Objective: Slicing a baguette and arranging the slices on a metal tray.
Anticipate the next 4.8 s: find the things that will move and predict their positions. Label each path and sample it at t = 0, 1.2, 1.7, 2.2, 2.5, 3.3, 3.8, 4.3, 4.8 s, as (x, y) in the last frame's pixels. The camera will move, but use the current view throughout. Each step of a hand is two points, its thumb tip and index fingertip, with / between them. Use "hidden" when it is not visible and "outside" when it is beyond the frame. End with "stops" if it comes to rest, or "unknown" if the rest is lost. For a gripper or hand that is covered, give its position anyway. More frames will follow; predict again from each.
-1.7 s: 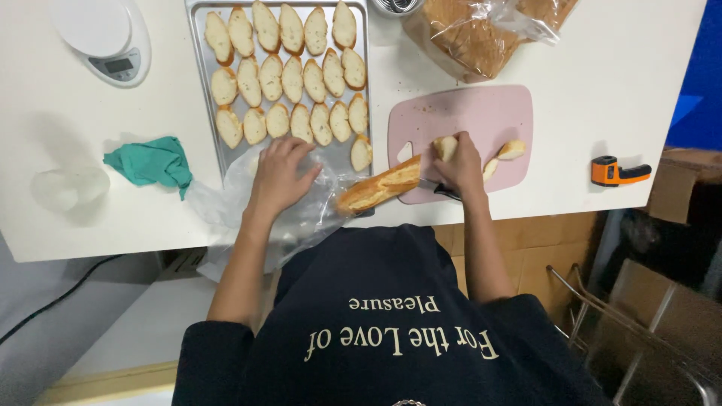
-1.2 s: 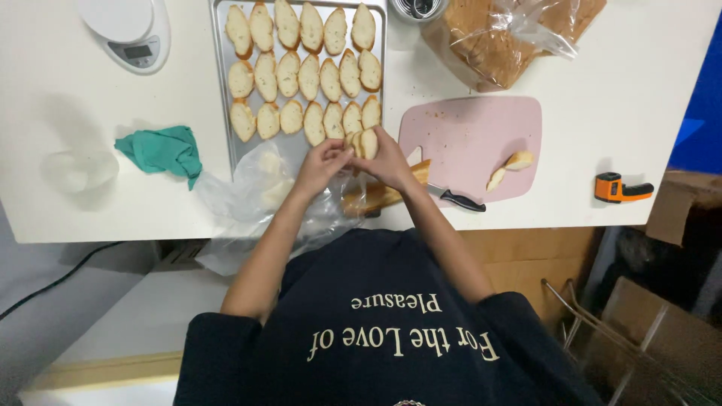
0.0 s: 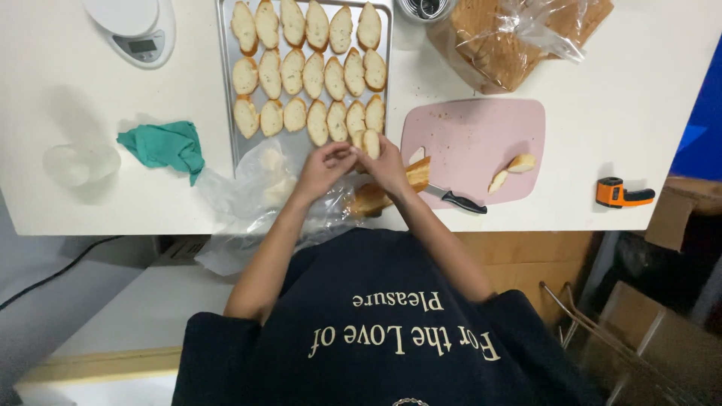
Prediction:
baguette: (386, 189) (386, 189) (402, 184) (428, 174) (439, 165) (427, 154) stops
black-handled knife: (449, 197) (449, 197) (441, 195) (486, 197) (486, 182) (449, 167) (445, 158) (443, 158) (441, 193)
bunch of baguette slices: (365, 143) (319, 160) (335, 159) stops
left hand: (352, 158)/(352, 147) (297, 156)/(291, 148) (404, 208)/(410, 167) (440, 192)/(448, 156) (468, 174)/(462, 142) (457, 150)/(451, 134) (452, 151)/(452, 134) (450, 151)/(448, 137) (448, 150)/(445, 135)
right hand: (353, 149)/(358, 139) (326, 157)/(323, 144) (450, 202)/(453, 188) (491, 213)/(493, 209) (493, 202)/(498, 192) (456, 186)/(458, 188) (449, 179)/(451, 186) (446, 177)/(448, 184) (445, 211)/(449, 216)

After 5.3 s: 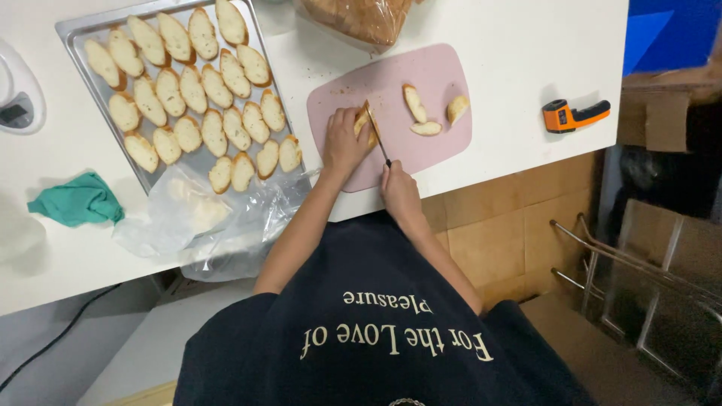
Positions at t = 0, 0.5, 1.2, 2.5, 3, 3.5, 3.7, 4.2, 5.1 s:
black-handled knife: (381, 147) (381, 145) (374, 131) (391, 163) (375, 141) (371, 139) (370, 140) (383, 169) (372, 150)
baguette slice: hidden hidden hidden (379, 121) (393, 106) stops
baguette slice: hidden hidden hidden hidden hidden hidden hidden (374, 131) (386, 111)
right hand: (384, 166)/(390, 170) (384, 163)/(391, 168) (378, 152)/(385, 157) (395, 183)/(403, 187) (379, 161)/(385, 168) (373, 159)/(383, 162) (373, 160)/(382, 164) (384, 183)/(393, 187) (374, 169)/(383, 175)

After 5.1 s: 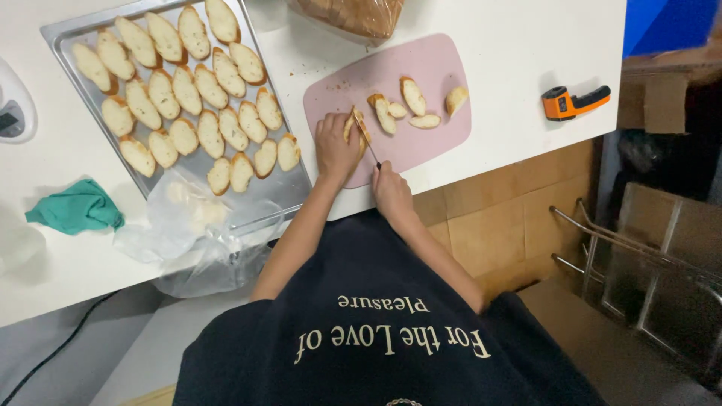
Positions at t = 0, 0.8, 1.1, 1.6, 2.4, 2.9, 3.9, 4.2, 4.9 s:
black-handled knife: (371, 149) (366, 148) (379, 167) (373, 152) (370, 148) (366, 148) (386, 153) (369, 154) (360, 149)
baguette slice: hidden (360, 126) (360, 126) (371, 105) stops
right hand: (374, 168)/(383, 173) (370, 163)/(380, 167) (384, 189)/(394, 192) (377, 172)/(386, 177) (374, 168)/(383, 172) (369, 166)/(378, 168) (390, 174)/(396, 178) (372, 173)/(380, 178) (364, 166)/(373, 170)

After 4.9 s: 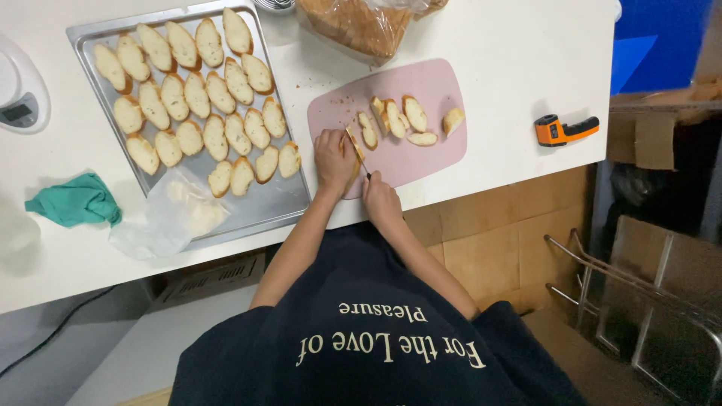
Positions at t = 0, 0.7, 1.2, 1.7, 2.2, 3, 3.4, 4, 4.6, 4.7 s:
baguette: (344, 148) (343, 150) (346, 151) (346, 131) (347, 130) (343, 135) (343, 132) (345, 131) (342, 136) (341, 136)
black-handled knife: (361, 160) (363, 166) (374, 186) (393, 162) (369, 150) (357, 137) (359, 143) (381, 167) (361, 147) (359, 145)
baguette slice: (395, 120) (395, 120) (395, 120) (406, 92) stops
baguette slice: (380, 114) (380, 114) (380, 114) (383, 85) (377, 85) stops
baguette slice: (368, 130) (368, 130) (368, 130) (376, 98) stops
baguette slice: hidden (357, 150) (357, 150) (384, 114) stops
left hand: (346, 138)/(345, 135) (346, 140)/(344, 138) (347, 141)/(344, 138) (354, 132)/(341, 115) (355, 129)/(346, 114) (351, 134)/(343, 117) stops
right hand: (364, 177)/(373, 181) (367, 182)/(377, 182) (380, 205)/(389, 206) (397, 183)/(402, 183) (372, 171)/(380, 175) (361, 160)/(370, 164) (365, 166)/(374, 168) (383, 187)/(389, 190) (364, 168)/(373, 169) (362, 165)/(370, 166)

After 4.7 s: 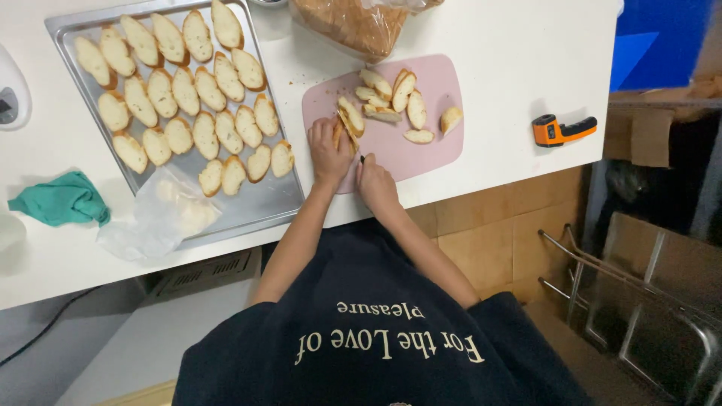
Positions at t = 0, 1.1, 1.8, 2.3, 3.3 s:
black-handled knife: (355, 144) (349, 146) (378, 173) (356, 152) (353, 152)
baguette slice: hidden (344, 132) (364, 124) stops
right hand: (358, 164)/(367, 165) (355, 168)/(363, 170) (380, 192)/(386, 194) (360, 171)/(368, 173) (356, 173)/(362, 180)

